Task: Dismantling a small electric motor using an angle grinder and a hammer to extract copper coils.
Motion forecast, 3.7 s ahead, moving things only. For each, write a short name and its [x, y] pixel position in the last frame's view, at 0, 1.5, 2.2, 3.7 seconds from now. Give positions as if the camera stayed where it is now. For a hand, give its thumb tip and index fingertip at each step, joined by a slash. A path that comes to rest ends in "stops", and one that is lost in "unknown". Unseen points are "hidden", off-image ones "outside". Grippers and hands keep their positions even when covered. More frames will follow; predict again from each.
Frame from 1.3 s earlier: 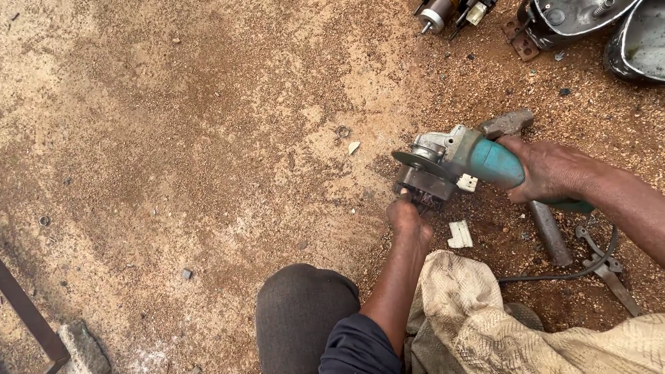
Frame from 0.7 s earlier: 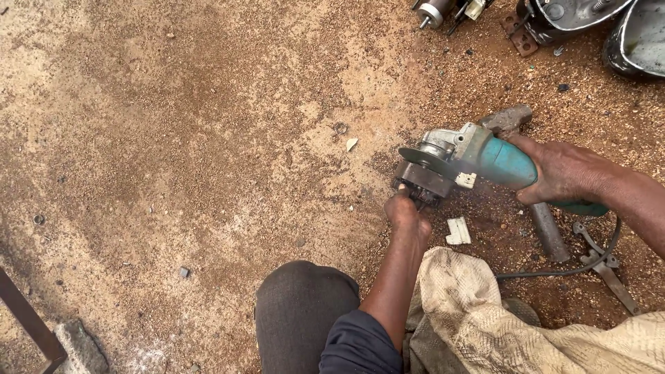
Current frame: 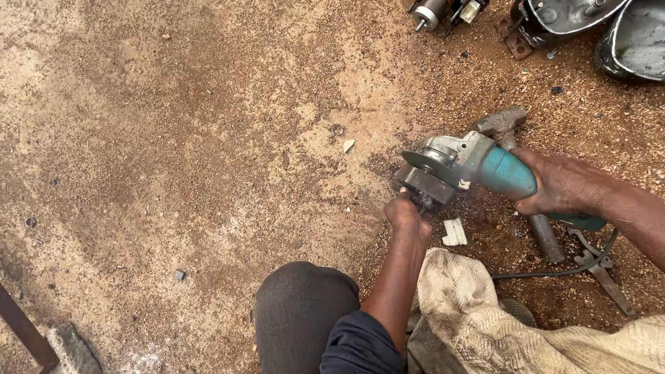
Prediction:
teal angle grinder: [490, 166] [498, 173] [564, 191] [609, 158]
square steel stator core: [425, 184] [429, 183] [426, 179] [396, 168]
dark copper winding bundle: [420, 201] [423, 200] [423, 194] [396, 168]
left hand: [403, 192]/[408, 191] [406, 195]/[410, 191] [404, 190]/[409, 185] [581, 264]/[583, 214]
right hand: [522, 215]/[513, 157] [529, 224]/[523, 168] [581, 240]/[588, 185] [608, 165]/[580, 166]

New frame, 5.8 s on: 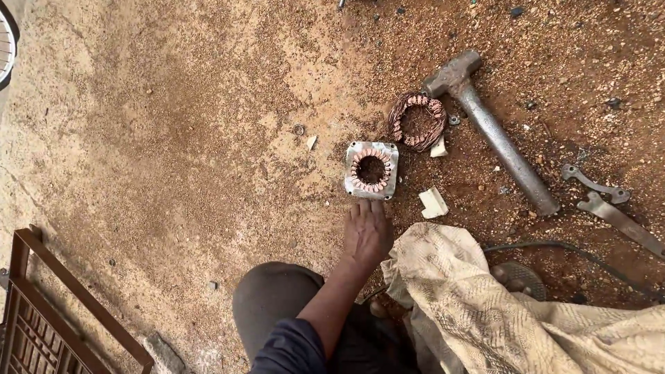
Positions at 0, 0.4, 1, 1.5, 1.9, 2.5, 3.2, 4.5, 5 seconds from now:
square steel stator core: [371, 170] [371, 170] [375, 176] [365, 171] [327, 175] [343, 172] [354, 181] [366, 167] [372, 166]
metal-handled hammer: [492, 131] [492, 131] [492, 131] [492, 131] [502, 146] [512, 180] [350, 231] [278, 254] [300, 240]
dark copper winding bundle: [371, 170] [371, 170] [374, 173] [386, 175] [342, 172] [355, 170] [356, 171] [364, 154] [369, 152]
left hand: [386, 217]/[375, 209] [387, 217]/[387, 218] [411, 197]/[386, 169] [369, 169]/[367, 175] [321, 176]/[306, 164] [358, 208]/[331, 144] [386, 203]/[323, 165] [402, 184]/[336, 151] [408, 185]/[344, 149]

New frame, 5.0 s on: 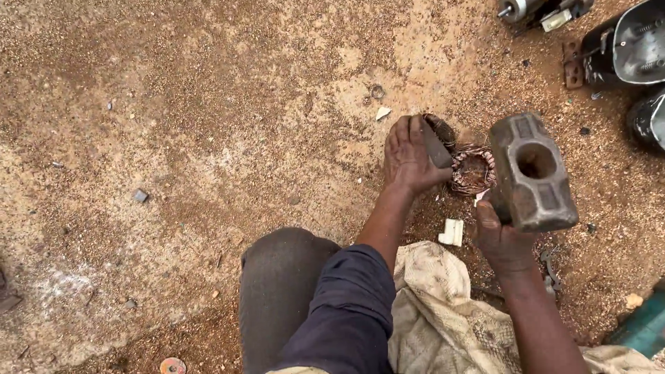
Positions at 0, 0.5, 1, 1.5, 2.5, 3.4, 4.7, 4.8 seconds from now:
square steel stator core: [434, 143] [444, 146] [444, 146] [419, 150] [447, 167] [431, 173] [411, 141] [423, 153]
metal-handled hammer: [516, 189] [512, 191] [516, 215] [508, 216] [530, 228] [531, 222] [495, 223] [499, 223]
dark copper winding bundle: [443, 130] [452, 130] [455, 133] [439, 151] hidden [447, 168] [429, 148] [439, 152]
left hand: [450, 178]/[416, 111] [454, 181]/[427, 114] [445, 184]/[437, 113] [407, 189]/[434, 191] [443, 199]/[436, 133] [435, 209]/[424, 141] [406, 184]/[428, 165] [423, 193]/[428, 138]
right hand: [477, 197]/[481, 199] [476, 195]/[483, 199] [506, 207]/[503, 217] [504, 209]/[496, 219] [495, 232]/[501, 237] [502, 219]/[499, 224] [489, 212]/[482, 220] [487, 219]/[480, 227]

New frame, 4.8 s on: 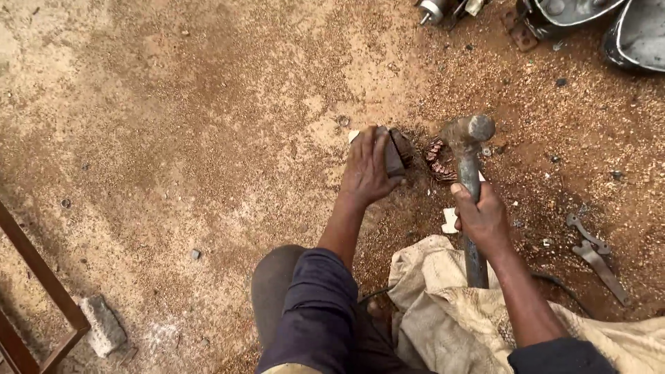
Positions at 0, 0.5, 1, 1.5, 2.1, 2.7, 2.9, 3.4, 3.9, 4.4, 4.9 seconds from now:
square steel stator core: [390, 153] [396, 152] [401, 147] [401, 148] [405, 152] [416, 151] [409, 160] [408, 170] [404, 168] [388, 191] [396, 193]
metal-handled hammer: [471, 189] [446, 177] [446, 170] [419, 169] [457, 166] [443, 164] [471, 153] [485, 153] [462, 165] [546, 180] [543, 191]
dark copper winding bundle: [403, 146] [401, 139] [405, 134] [402, 133] [406, 135] [408, 130] [407, 140] [404, 146] [403, 143] [401, 179] [396, 195]
left hand: [404, 187]/[388, 139] [420, 176]/[365, 131] [422, 172]/[368, 128] [421, 174]/[375, 127] [421, 181]/[377, 133] [422, 180]/[380, 130] [425, 181]/[378, 132] [422, 188]/[375, 142] [419, 189]/[372, 144] [407, 228]/[361, 174] [361, 197]/[356, 184]
right hand: [454, 189]/[461, 198] [429, 198]/[443, 189] [427, 181]/[441, 168] [422, 175]/[440, 166] [446, 172]/[459, 174] [437, 172]/[453, 171] [452, 166]/[470, 169] [459, 158]/[475, 160] [448, 178]/[467, 172] [532, 161]/[535, 169] [426, 170]/[436, 160]

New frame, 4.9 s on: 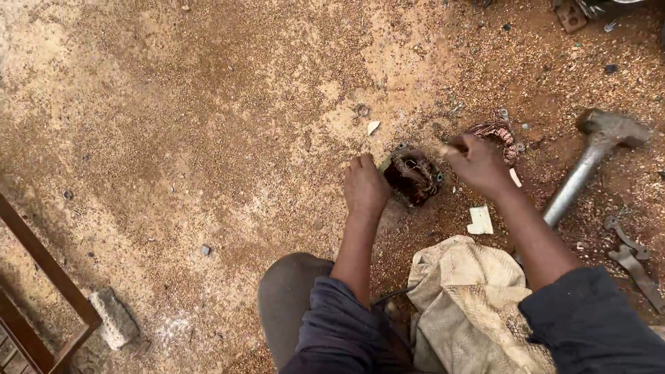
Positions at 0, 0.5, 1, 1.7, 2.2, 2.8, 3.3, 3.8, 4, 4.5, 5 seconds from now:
square steel stator core: [412, 175] [422, 163] [405, 172] [414, 165] [431, 174] [449, 188] [422, 203] stops
metal-handled hammer: [577, 179] [577, 179] [576, 156] [597, 232] [525, 275] [523, 247] [597, 206] [577, 133] stops
copper coil ring: [495, 141] [495, 141] [495, 141] [495, 141] [495, 141] [495, 141] [495, 141] [495, 141] [470, 150] [501, 140] [627, 141]
dark copper winding bundle: [412, 177] [401, 177] [385, 180] [406, 173] [402, 184] [412, 197] [343, 145] [345, 134] [358, 127] [477, 107] [657, 103]
left hand: [376, 178]/[370, 164] [398, 178]/[386, 167] [373, 172]/[374, 176] [455, 186]/[429, 175] [407, 163]/[426, 184] [380, 156]/[416, 166] [310, 125]/[332, 119] [334, 134]/[341, 127] [343, 129]/[350, 120] [476, 167]/[479, 134] [589, 235]/[627, 176]
right hand: [446, 150]/[458, 140] [409, 188]/[413, 177] [560, 162]/[612, 153] [561, 225]/[581, 221] [503, 290]/[524, 279] [508, 253]/[517, 247] [563, 218]/[585, 223] [476, 195]/[483, 167] [475, 186]/[470, 163] [530, 153]/[515, 137] outside

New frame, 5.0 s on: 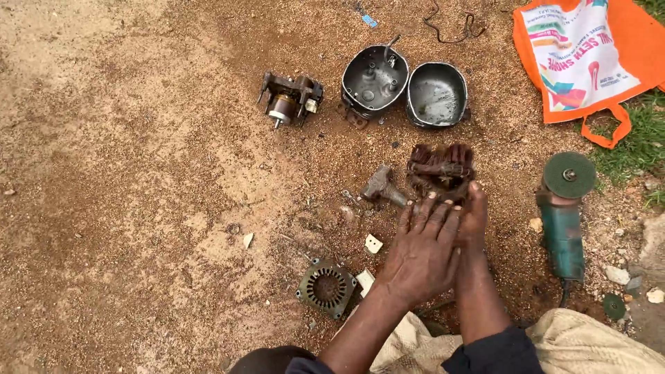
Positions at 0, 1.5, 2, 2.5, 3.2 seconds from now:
square steel stator core: [326, 288] [326, 288] [332, 264] [356, 108] [356, 108]
copper coil ring: [442, 187] hidden hidden hidden [443, 84]
left hand: [456, 252]/[451, 207] [282, 213]/[272, 203] [298, 196]/[288, 187] [293, 204]/[281, 193] [308, 198]/[298, 187]
right hand: [476, 185]/[454, 172] [476, 130]/[481, 135] [329, 308]/[313, 272] [412, 148]/[423, 117] [529, 283]/[538, 260]

